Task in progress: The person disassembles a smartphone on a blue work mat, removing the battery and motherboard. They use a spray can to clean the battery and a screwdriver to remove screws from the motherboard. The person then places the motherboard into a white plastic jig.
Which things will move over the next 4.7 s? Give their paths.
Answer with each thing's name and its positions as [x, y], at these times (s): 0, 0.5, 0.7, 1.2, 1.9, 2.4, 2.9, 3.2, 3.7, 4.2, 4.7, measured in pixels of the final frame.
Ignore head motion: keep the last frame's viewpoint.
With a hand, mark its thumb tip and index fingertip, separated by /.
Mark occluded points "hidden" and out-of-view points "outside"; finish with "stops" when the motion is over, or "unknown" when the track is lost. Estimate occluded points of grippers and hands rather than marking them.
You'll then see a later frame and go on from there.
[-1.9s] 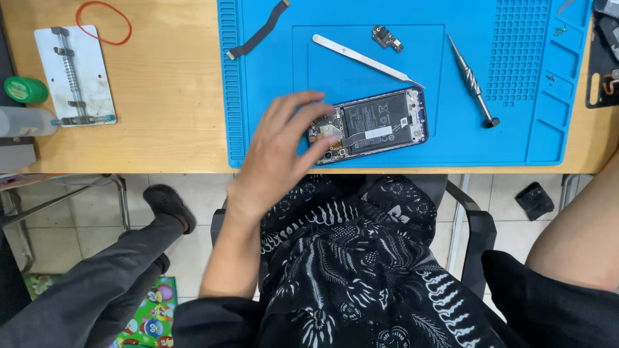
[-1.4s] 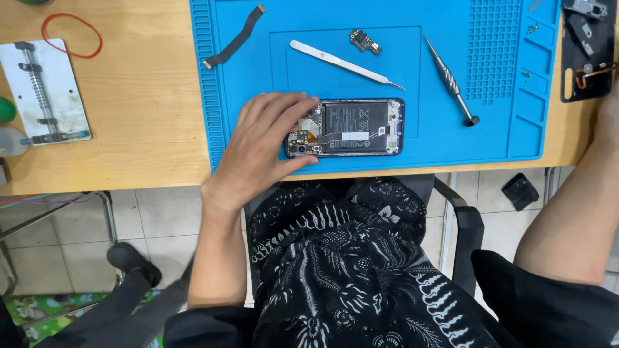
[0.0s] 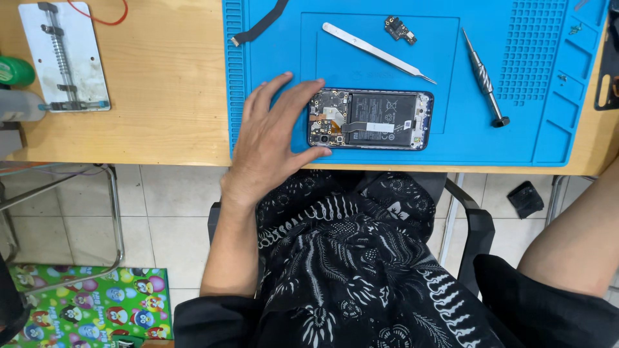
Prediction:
silver tweezers: [375, 52] [375, 52] [375, 52] [375, 52] [472, 40] [375, 151] [370, 151] [365, 150] [365, 150] [366, 150] [355, 157]
left hand: [337, 160]/[323, 91] [340, 156]/[330, 103] [325, 126]/[323, 105] [324, 108]/[323, 91] [324, 115]/[322, 99] [328, 118]/[328, 98] stops

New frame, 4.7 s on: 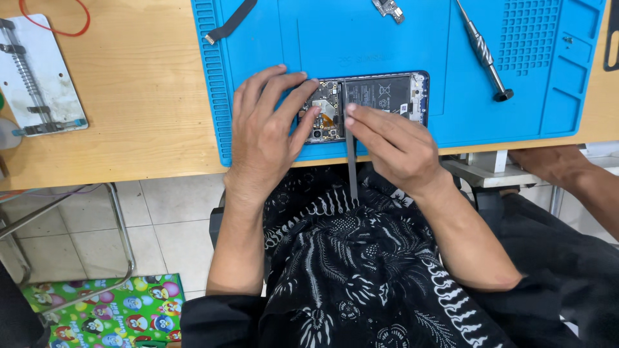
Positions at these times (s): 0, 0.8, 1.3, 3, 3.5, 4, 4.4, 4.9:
opened smartphone: [365, 105] [362, 107] [365, 108] [409, 97] [409, 97] [409, 97] [365, 99] [364, 101]
silver tweezers: [351, 150] [356, 161] [396, 154] [514, 187] [543, 223] [551, 209] [446, 177] [464, 180]
thin antenna wire: hidden hidden hidden hidden [615, 56] [599, 61] stops
left hand: [320, 109]/[317, 88] [328, 87]/[313, 84] [308, 68]/[306, 89] [494, 22]/[479, 29] outside outside [355, 132]/[342, 119] [349, 117]/[341, 107]
right hand: [357, 132]/[346, 126] [356, 160]/[359, 154] [428, 143]/[421, 132] [517, 166]/[497, 148] [541, 202]/[524, 185] [514, 189]/[492, 167] [429, 168]/[415, 153] [443, 169]/[421, 138]

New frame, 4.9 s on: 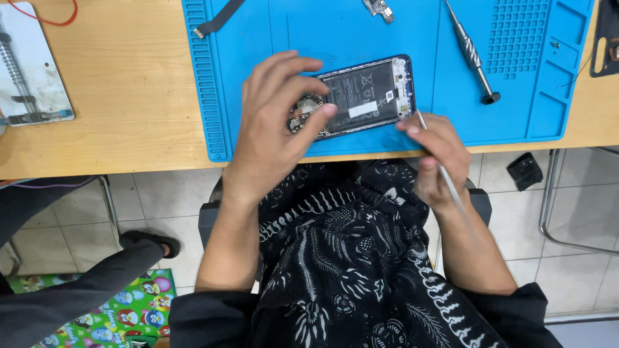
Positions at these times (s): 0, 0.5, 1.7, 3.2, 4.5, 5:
silver tweezers: [447, 180] [514, 141] [464, 157] [442, 172] [343, 44] [343, 44]
left hand: [334, 114]/[328, 105] [327, 142]/[311, 89] [332, 140]/[327, 104] [330, 143]/[322, 104] [267, 130]/[252, 102] [271, 131]/[258, 104]
right hand: [427, 169]/[408, 138] [469, 150]/[495, 124] [440, 169]/[422, 145] [422, 176]/[412, 152] outside unknown

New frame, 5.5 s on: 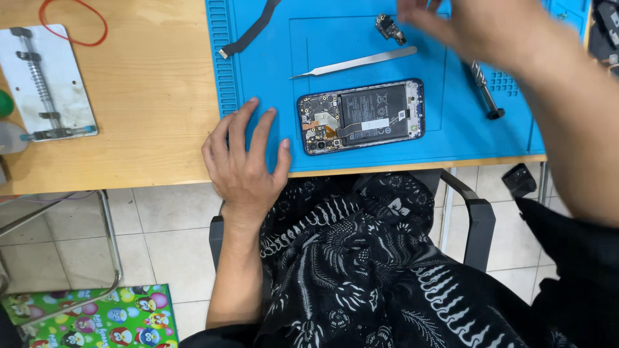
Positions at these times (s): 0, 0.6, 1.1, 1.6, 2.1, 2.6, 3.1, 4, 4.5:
opened smartphone: [361, 117] [361, 117] [361, 117] [370, 114] [372, 113] [367, 106] [363, 118] [350, 119] [376, 123]
green spray can: hidden hidden hidden hidden hidden hidden outside hidden [577, 225]
left hand: [287, 144]/[276, 117] [285, 139]/[275, 117] [324, 153]/[306, 125] [373, 152]/[362, 98] [373, 151]/[359, 100] [382, 143]/[396, 135] [372, 154]/[392, 150] [378, 170]/[399, 143] [375, 162]/[385, 109]

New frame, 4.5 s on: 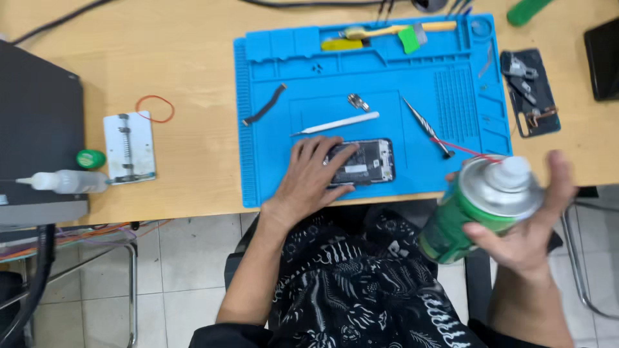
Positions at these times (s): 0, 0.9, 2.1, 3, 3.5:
green spray can: [476, 211] [420, 234] [423, 238] [426, 238] [427, 235]
left hand: [355, 193]/[356, 151] [356, 196]/[369, 187] stops
right hand: [468, 236]/[553, 168] [393, 239]/[392, 199] [394, 242]/[387, 198] [397, 242]/[391, 198] [402, 240]/[398, 200]

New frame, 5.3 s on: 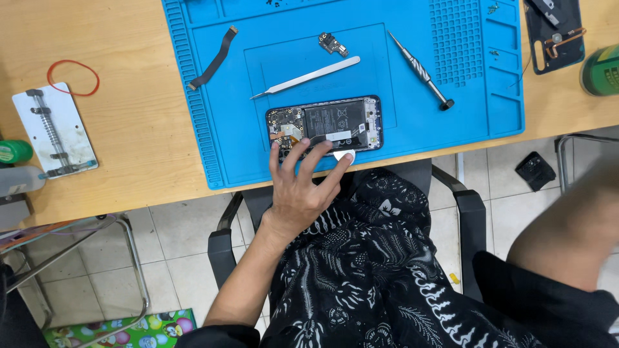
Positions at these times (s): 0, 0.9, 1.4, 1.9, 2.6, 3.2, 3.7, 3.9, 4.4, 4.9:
black phone battery: [336, 126] [330, 128] [332, 126] [335, 110] [367, 29] [479, 48] [421, 97] stops
green spray can: hidden [616, 70] [616, 70] [616, 70] [616, 70] [616, 70] [616, 70] [616, 70] outside outside
translucent pry pick: [344, 156] [340, 158] [336, 155] [330, 159] hidden hidden hidden hidden hidden [246, 5]
left hand: [336, 172]/[351, 161] [339, 170]/[348, 161] [331, 170]/[344, 160] [336, 167]/[337, 164] [306, 189]/[314, 185] [226, 148]/[227, 140] [219, 145]/[222, 150] [207, 119]/[208, 145] [227, 16]/[237, 4] [249, 112]/[236, 80]

